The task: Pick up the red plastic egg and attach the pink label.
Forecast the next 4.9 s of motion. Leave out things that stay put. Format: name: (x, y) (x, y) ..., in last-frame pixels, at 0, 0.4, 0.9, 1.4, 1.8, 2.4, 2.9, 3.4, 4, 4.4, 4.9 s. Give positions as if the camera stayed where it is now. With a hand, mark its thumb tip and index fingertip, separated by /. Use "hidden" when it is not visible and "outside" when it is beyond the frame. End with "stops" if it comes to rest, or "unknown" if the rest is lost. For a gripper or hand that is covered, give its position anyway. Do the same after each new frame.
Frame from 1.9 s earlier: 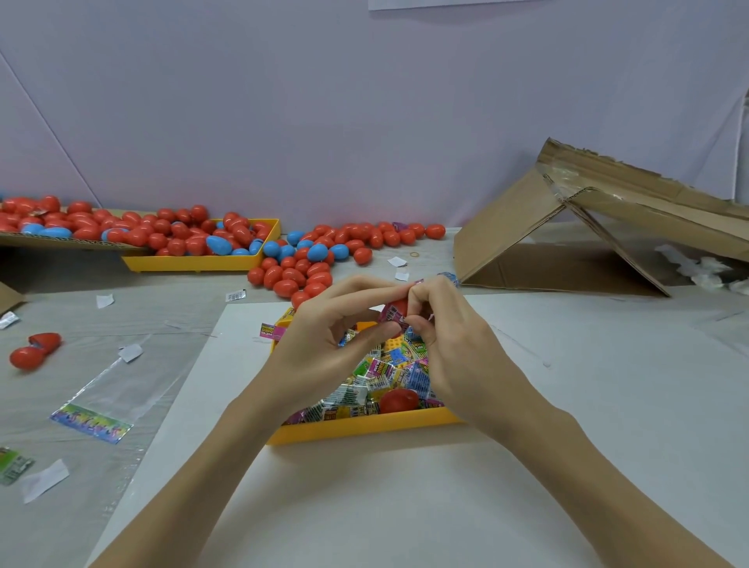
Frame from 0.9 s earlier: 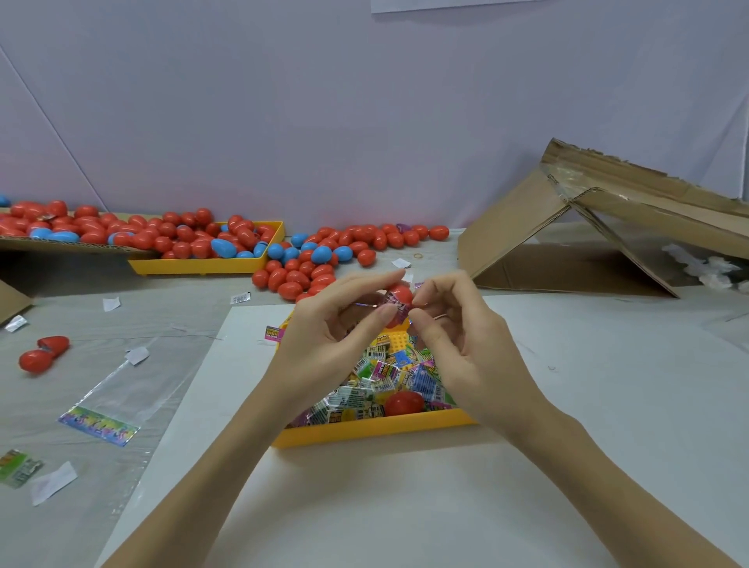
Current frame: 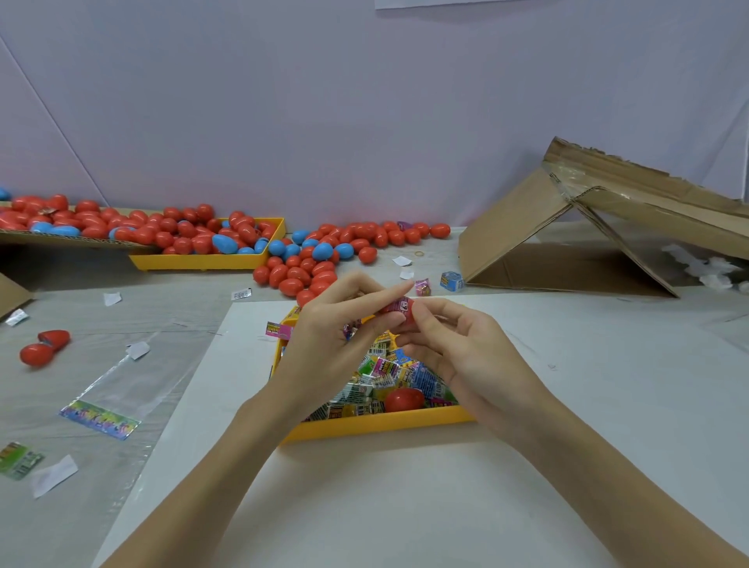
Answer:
red plastic egg: (404, 310) (400, 311) (417, 298) (417, 297) (413, 302) (415, 305) (412, 305) (408, 304) (403, 310) (402, 314) (399, 308)
pink label sleeve: (397, 308) (397, 309) (391, 303) (398, 307) (394, 304) (399, 305) (396, 306) (398, 306) (412, 311) stops
left hand: (395, 315)/(402, 272) (398, 316)/(391, 287) (388, 304)/(392, 281) (390, 312)/(391, 290) (395, 317)/(392, 293) (393, 312)/(395, 284) (397, 314)/(391, 288) (411, 318)/(399, 284) (417, 325)/(406, 286) (413, 330)/(403, 289) (409, 323)/(403, 286)
right hand: (418, 304)/(397, 306) (412, 303)/(389, 316) (433, 286)/(424, 295) (435, 278)/(428, 293) (421, 292)/(424, 295) (413, 301)/(417, 297) (414, 297)/(417, 298) (431, 292)/(410, 294) (425, 301)/(397, 318) (399, 305)/(382, 327) (415, 289)/(386, 304)

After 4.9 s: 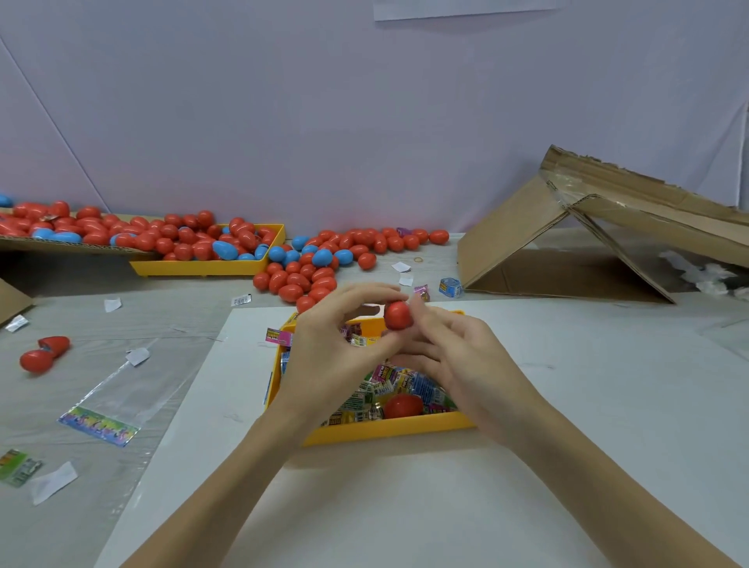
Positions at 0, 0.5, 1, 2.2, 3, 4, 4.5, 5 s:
red plastic egg: (398, 315) (400, 314) (441, 286) hidden hidden hidden hidden hidden
pink label sleeve: (408, 313) (409, 314) (451, 287) hidden hidden hidden hidden hidden
red plastic egg: (366, 261) (366, 261) (366, 261) (373, 259) (405, 306) (365, 295) (358, 296) (356, 307)
left hand: (408, 330)/(402, 293) (413, 333)/(408, 292) (391, 313)/(388, 282) (333, 307)/(324, 315) (393, 318)/(398, 275) (375, 303)/(368, 275) (373, 297)/(367, 283) (363, 303)/(366, 284)
right hand: (413, 296)/(385, 311) (421, 304)/(408, 315) (434, 296)/(447, 271) (376, 262)/(367, 254) (408, 316)/(394, 290) (377, 366)/(381, 358) (376, 368)/(376, 359) (402, 329)/(397, 331)

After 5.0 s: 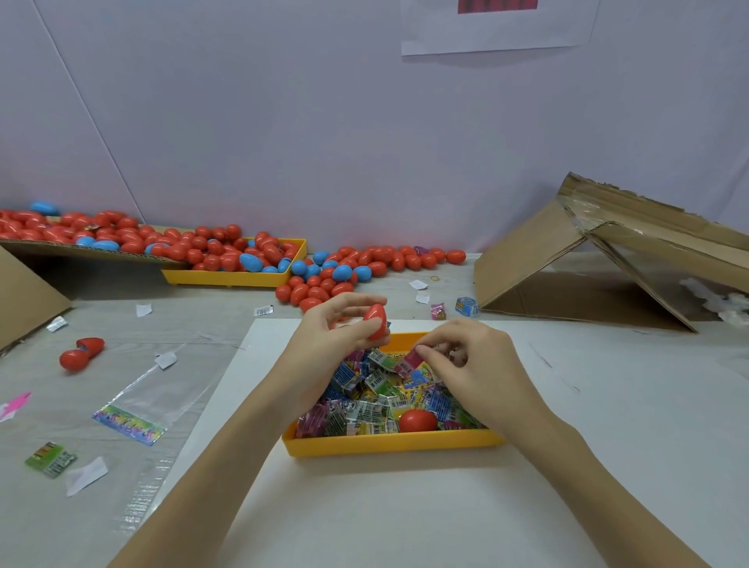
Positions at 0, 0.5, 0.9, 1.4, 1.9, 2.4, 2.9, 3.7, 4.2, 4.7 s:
red plastic egg: (376, 322) (368, 344) (365, 331) (364, 331) (379, 336) (376, 334) (390, 321) (376, 350) (373, 339) (406, 343)
pink label sleeve: (412, 358) (425, 336) (407, 326) (405, 319) (420, 324) (421, 339) (427, 337) (432, 366) (423, 340) (434, 327)
left hand: (383, 318)/(387, 300) (388, 321)/(407, 327) (406, 325)/(400, 327) (400, 317)/(396, 322) (416, 334)/(412, 336) (407, 329)/(408, 333) (397, 322)/(408, 300) (427, 359)/(419, 351) (414, 328)/(409, 322) (424, 355)/(410, 322)
right hand: (420, 346)/(414, 347) (430, 323)/(429, 337) (453, 300)/(446, 316) (420, 326)/(417, 325) (433, 320)/(420, 317) (427, 334)/(413, 320) (428, 331)/(428, 325) (412, 374)/(405, 307) (426, 335)/(419, 334) (438, 321)/(431, 322)

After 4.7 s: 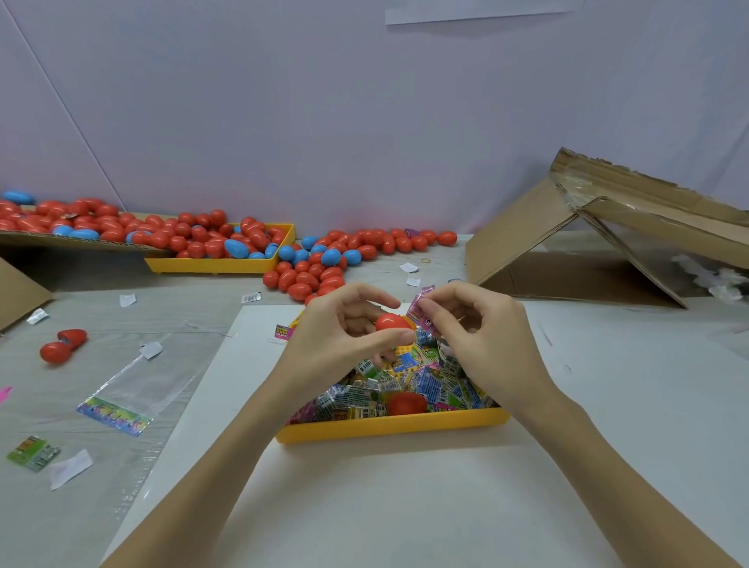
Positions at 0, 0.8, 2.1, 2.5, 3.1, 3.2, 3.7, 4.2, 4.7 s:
red plastic egg: (393, 326) (393, 325) (379, 309) (384, 310) (385, 310) (386, 311) (386, 312) (390, 315) (396, 320)
pink label sleeve: (423, 309) (414, 314) (399, 298) (404, 302) (408, 304) (408, 303) (404, 308) (410, 313) (410, 328)
left hand: (411, 337)/(398, 305) (413, 333)/(404, 311) (401, 311)/(387, 293) (408, 320)/(392, 293) (410, 326)/(390, 287) (412, 328)/(394, 286) (411, 331)/(394, 292) (412, 332)/(398, 291) (404, 328)/(404, 278)
right hand: (426, 303)/(419, 304) (419, 305)/(414, 306) (415, 313)/(410, 307) (409, 314)/(403, 313) (413, 309)/(413, 308) (414, 308)/(411, 303) (409, 313)/(409, 308) (405, 320)/(391, 314) (405, 317)/(389, 328)

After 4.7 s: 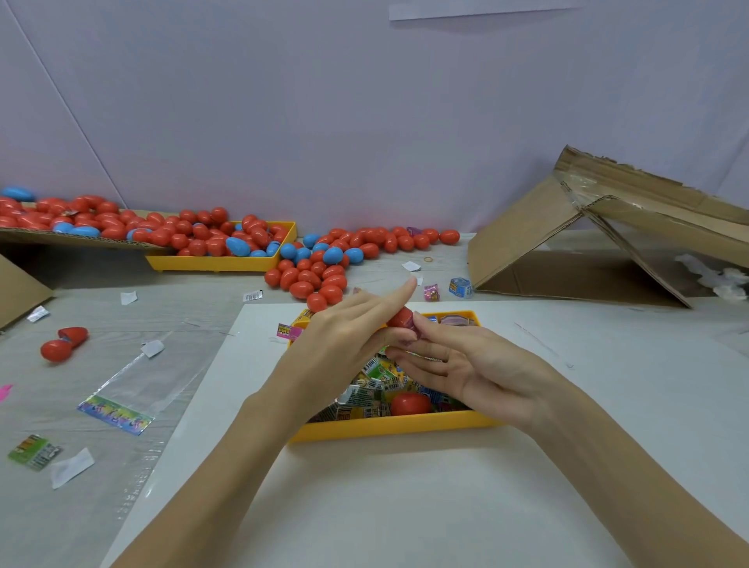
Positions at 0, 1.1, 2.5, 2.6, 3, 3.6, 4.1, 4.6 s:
red plastic egg: (400, 320) (405, 316) (412, 311) (412, 308) (416, 303) (410, 305) (412, 284) (628, 174)
pink label sleeve: (414, 328) (414, 330) (417, 323) (415, 319) (408, 301) (401, 302) (404, 282) hidden
left hand: (408, 328)/(408, 278) (405, 325)/(408, 274) (400, 309)/(412, 278) (401, 308)/(419, 278) (398, 304)/(400, 286) (389, 281)/(403, 277) (365, 272)/(376, 256) (332, 262)/(365, 291)
right hand: (409, 317)/(393, 327) (412, 311)/(383, 327) (415, 294)/(395, 305) (416, 297)/(399, 295) (408, 316)/(404, 281) (400, 321)/(409, 279) (407, 296)/(406, 264) (559, 188)/(545, 170)

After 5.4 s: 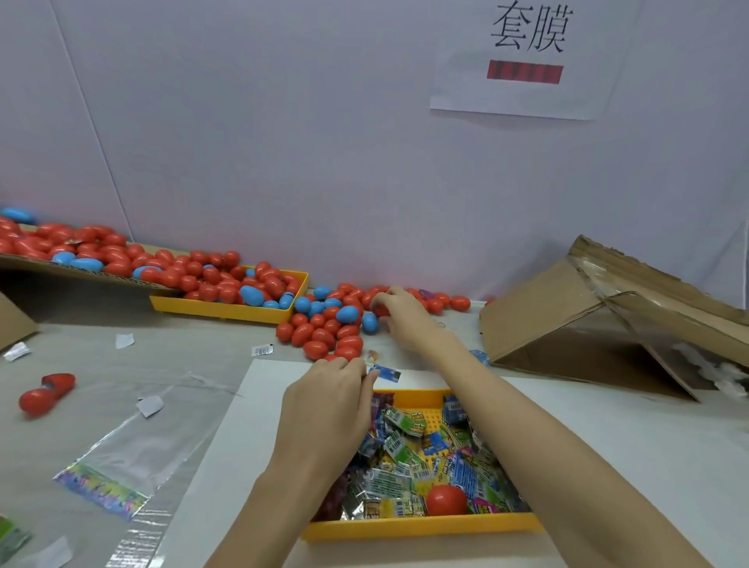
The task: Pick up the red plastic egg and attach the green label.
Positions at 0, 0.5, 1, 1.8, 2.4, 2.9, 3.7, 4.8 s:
red plastic egg: (382, 307) (440, 407) (427, 385) (396, 370) (377, 382) (395, 399) (386, 405) (431, 398)
green label sleeve: hidden hidden hidden (419, 424) (439, 404) (434, 410) (420, 405) (462, 378)
left hand: (372, 376)/(360, 398) (451, 421)/(446, 386) (427, 401)/(437, 369) (402, 359)/(397, 352) (369, 374)/(397, 365) (438, 423)/(428, 402) (415, 397)/(416, 403) (433, 375)/(439, 375)
right hand: (389, 317)/(375, 305) (438, 390)/(426, 395) (434, 392)/(425, 377) (408, 432)/(434, 421) (465, 398)/(435, 383) (456, 405)/(427, 382) (450, 396)/(436, 367) (467, 374)/(462, 371)

